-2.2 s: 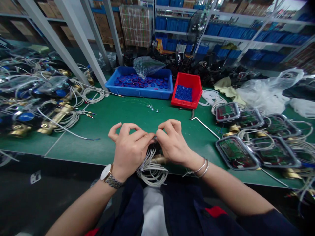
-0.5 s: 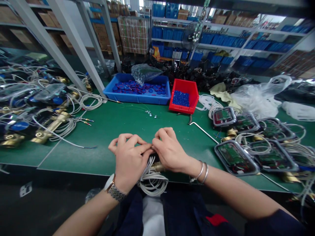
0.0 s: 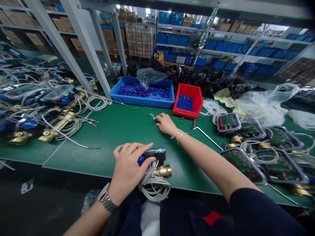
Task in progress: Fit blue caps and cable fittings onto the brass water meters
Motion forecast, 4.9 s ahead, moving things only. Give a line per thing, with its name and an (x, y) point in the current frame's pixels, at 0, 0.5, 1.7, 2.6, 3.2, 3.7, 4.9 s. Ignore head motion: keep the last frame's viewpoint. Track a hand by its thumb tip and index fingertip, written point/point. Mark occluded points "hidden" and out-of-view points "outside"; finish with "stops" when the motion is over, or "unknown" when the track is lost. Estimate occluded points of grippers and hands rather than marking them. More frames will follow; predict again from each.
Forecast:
small clear seal with thin wire: (155, 118) (149, 139) (147, 138) (141, 144) (139, 146) (150, 137) (174, 157)
left hand: (152, 156)/(152, 145) (147, 146)/(147, 137) (143, 167)/(136, 151) (146, 165)/(142, 150) (141, 165)/(143, 155) (134, 162)/(135, 164) (148, 167)/(150, 165)
right hand: (158, 124)/(155, 121) (157, 141)/(153, 141) (146, 137)/(147, 139) (143, 143)/(141, 145) (145, 147)/(139, 147) (150, 140)/(150, 141) (177, 154)/(172, 151)

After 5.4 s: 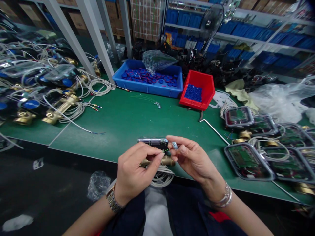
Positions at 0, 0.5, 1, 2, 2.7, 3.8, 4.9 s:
brass water meter with coiled cable: (155, 151) (155, 151) (155, 151) (155, 151) (155, 151) (155, 151) (153, 160)
small clear seal with thin wire: (174, 145) (172, 147) (170, 149) (170, 149) (170, 149) (164, 150) (153, 144)
left hand: (160, 156)/(162, 156) (160, 157)/(163, 157) (160, 158)/(163, 157) (161, 157)/(163, 157) (161, 157)/(163, 158) (157, 154)/(165, 144) (149, 143)/(153, 140)
right hand: (179, 149)/(169, 139) (176, 149)/(166, 140) (173, 153)/(165, 141) (171, 152)/(168, 144) (173, 151)/(168, 144) (164, 155)/(169, 135) (156, 142)/(156, 145)

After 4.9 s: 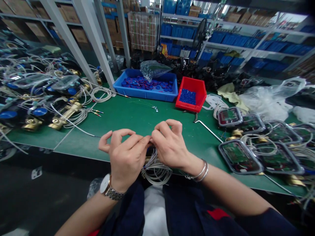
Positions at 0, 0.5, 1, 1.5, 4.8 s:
brass water meter with coiled cable: (241, 157) (241, 157) (241, 157) (241, 157) (215, 160)
right hand: (153, 138)/(153, 142) (152, 140)/(153, 143) (151, 139)/(152, 141) (151, 138)/(153, 142) (242, 155)/(234, 151)

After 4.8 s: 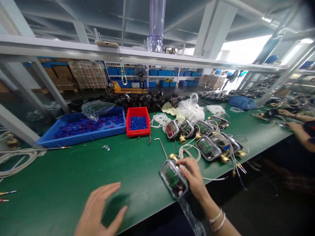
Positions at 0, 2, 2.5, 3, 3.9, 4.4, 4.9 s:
brass water meter with coiled cable: (175, 177) (133, 196) (133, 196) (133, 189) (136, 189) (140, 186) (141, 185)
L-shaped metal hex key: (163, 148) hidden (179, 158) (168, 167) (138, 192) (143, 181) (136, 165)
round blue cap: hidden hidden (73, 147) (123, 202) (123, 204) stops

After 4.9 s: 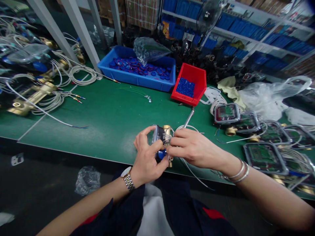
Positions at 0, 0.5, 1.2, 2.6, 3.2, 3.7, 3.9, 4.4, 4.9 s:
brass water meter with coiled cable: (161, 142) (162, 143) (163, 142) (161, 131) (160, 140) (160, 130) (161, 131) (161, 137) (160, 139)
L-shaped metal hex key: (184, 128) (186, 140) (172, 153) (115, 203) (187, 159) (186, 165) (178, 164) (176, 125) (180, 142)
round blue cap: (162, 155) (161, 154) (161, 154) hidden (162, 157) (169, 142) (169, 143) (168, 147) (169, 147)
left hand: (167, 155)/(166, 150) (166, 156)/(164, 150) (166, 155)/(164, 151) (167, 153)/(164, 149) (168, 160)/(164, 151) (171, 147)/(170, 137) (172, 148)/(170, 137) (169, 151)/(169, 141) (168, 151)/(169, 141)
right hand: (172, 152)/(172, 155) (173, 154)/(173, 157) (173, 154)/(173, 159) (129, 181)/(132, 177) (203, 162)/(201, 160) (189, 204)/(190, 204) (125, 235)/(144, 232) (172, 104)/(167, 106) (185, 130)/(184, 133)

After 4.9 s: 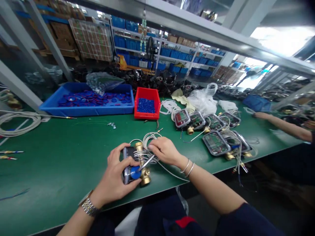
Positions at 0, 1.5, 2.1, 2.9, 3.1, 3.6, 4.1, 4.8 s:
brass water meter with coiled cable: (135, 163) (130, 169) (130, 169) (135, 167) (136, 167) (136, 167) (137, 166) (134, 168)
L-shaped metal hex key: (149, 161) (188, 159) (190, 160) (191, 163) (187, 158) (177, 157) (154, 179) (185, 153)
left hand: (138, 176)/(137, 165) (154, 109)/(153, 107) (159, 119)/(158, 119) (136, 187)/(143, 179) (136, 181)/(139, 181) (138, 176)/(139, 173) (135, 177)/(139, 173) (137, 175)/(139, 172)
right hand: (150, 147)/(151, 150) (178, 155)/(180, 159) (179, 155)/(181, 159) (178, 158)/(181, 160) (183, 158)/(180, 155) (179, 164)/(176, 163) (162, 188)/(153, 173) (184, 158)/(183, 156)

